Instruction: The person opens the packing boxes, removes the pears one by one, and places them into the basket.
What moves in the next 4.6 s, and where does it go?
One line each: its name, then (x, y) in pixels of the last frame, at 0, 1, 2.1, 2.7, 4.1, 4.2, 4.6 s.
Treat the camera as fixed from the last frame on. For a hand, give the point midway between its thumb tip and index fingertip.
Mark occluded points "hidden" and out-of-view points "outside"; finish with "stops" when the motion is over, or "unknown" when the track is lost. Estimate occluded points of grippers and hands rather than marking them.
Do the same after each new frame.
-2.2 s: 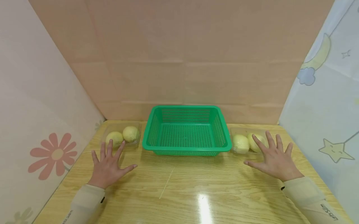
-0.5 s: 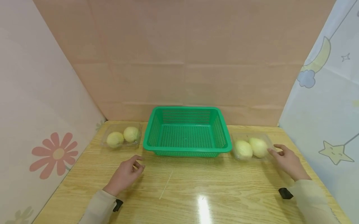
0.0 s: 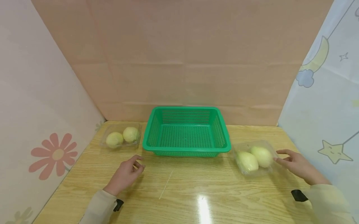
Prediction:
clear plastic clamshell box: (255, 158) (228, 177) (192, 175) stops
yellow pear: (262, 156) (237, 175) (201, 171) (201, 171) (200, 170) stops
yellow pear: (247, 162) (219, 179) (182, 176) (181, 174) (181, 173) stops
left hand: (145, 164) (169, 181) (172, 190) (171, 188) stops
right hand: (282, 156) (258, 182) (216, 179) (216, 178) (216, 178) (216, 178) (204, 182)

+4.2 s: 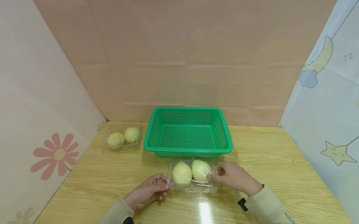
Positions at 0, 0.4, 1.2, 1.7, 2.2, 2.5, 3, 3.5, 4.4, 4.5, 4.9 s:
right hand: (218, 179) (205, 183) (178, 189) (178, 189) (174, 191) (173, 190) (173, 189) (189, 187) (207, 184) (210, 183) (215, 184)

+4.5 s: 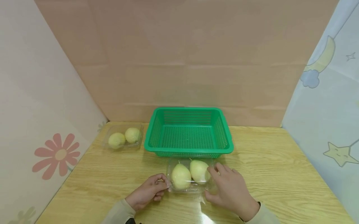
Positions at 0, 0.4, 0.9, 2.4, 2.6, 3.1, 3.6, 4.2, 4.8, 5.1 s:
right hand: (210, 184) (215, 185) (221, 192) (221, 194) (216, 194) (210, 189) (211, 182) (211, 181) (213, 179) (213, 183)

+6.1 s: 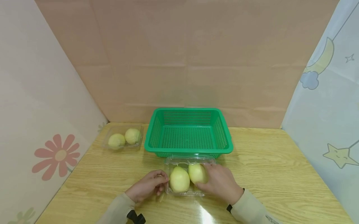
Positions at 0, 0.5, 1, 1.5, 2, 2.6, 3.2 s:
yellow pear: (198, 174) (198, 174) (200, 176) (214, 181) (235, 172) (226, 136) (209, 121)
right hand: (201, 177) (200, 176) (201, 179) (214, 184) (236, 175) (228, 138) (212, 122)

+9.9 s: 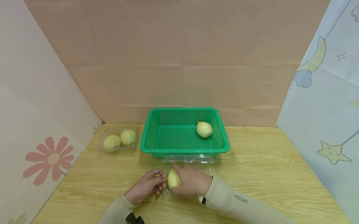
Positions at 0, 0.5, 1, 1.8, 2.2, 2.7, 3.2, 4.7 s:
yellow pear: (175, 180) (178, 180) (185, 180) (204, 183) (217, 183) (229, 162) (219, 143) (206, 141)
right hand: (175, 183) (179, 183) (184, 181) (201, 185) (215, 185) (228, 162) (218, 143) (205, 141)

